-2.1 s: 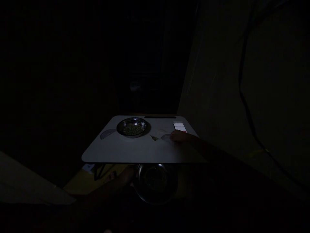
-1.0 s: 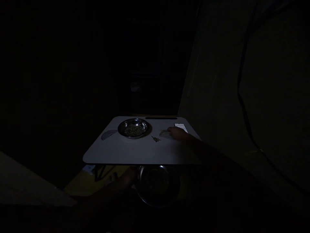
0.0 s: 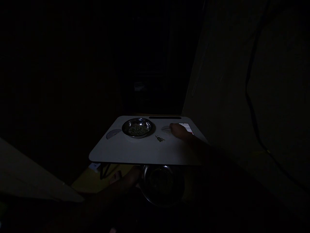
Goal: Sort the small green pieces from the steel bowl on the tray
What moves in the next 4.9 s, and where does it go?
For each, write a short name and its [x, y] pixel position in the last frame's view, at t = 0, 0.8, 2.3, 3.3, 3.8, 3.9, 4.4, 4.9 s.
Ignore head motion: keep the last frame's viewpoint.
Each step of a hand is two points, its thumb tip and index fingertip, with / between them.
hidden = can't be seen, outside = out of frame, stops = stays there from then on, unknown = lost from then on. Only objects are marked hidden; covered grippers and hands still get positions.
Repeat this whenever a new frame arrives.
clear plastic protractor: [166, 129] [170, 136] [169, 139] [166, 137] [163, 139] [164, 138] [161, 145] [160, 149]
right hand: [172, 130]/[171, 129] [172, 133]/[175, 134] [171, 139]/[174, 139] [167, 139]/[170, 137] [164, 140]/[167, 138] [163, 140]/[167, 139] [162, 145]/[165, 143] [162, 148]/[163, 148]

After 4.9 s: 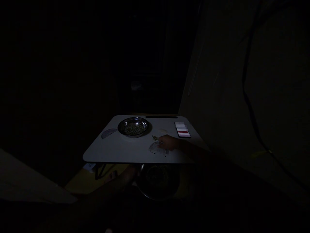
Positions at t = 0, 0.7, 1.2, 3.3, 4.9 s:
clear plastic protractor: [156, 148] [162, 149] [155, 151] [165, 138] [165, 137]
right hand: [159, 147]/[160, 147] [164, 149]/[166, 151] [156, 150]/[160, 156] [169, 138]/[170, 138] [170, 138]/[170, 138]

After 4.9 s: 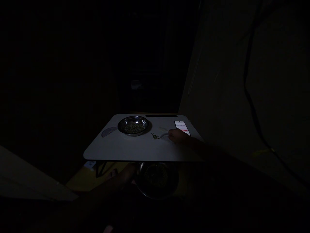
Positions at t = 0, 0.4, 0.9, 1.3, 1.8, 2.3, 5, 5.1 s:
clear plastic protractor: [165, 136] [165, 135] [165, 132] [164, 131] [167, 134] [163, 134] [159, 146] [157, 149]
right hand: [169, 137]/[170, 137] [169, 136]/[170, 136] [169, 131]/[170, 131] [167, 130]/[168, 130] [171, 132]/[170, 133] [167, 132]/[167, 133] [160, 145]/[161, 144] [159, 147]/[160, 146]

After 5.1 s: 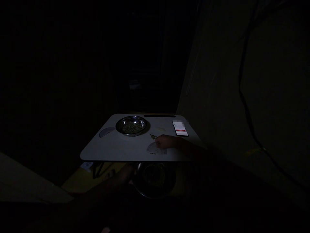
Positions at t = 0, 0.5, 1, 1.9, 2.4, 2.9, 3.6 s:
clear plastic protractor: [155, 149] [153, 153] [151, 157] [163, 139] [165, 138] [163, 137] [162, 137]
right hand: [157, 147]/[158, 146] [153, 152]/[156, 153] [151, 157]/[153, 156] [165, 140]/[167, 139] [165, 138]/[166, 136] stops

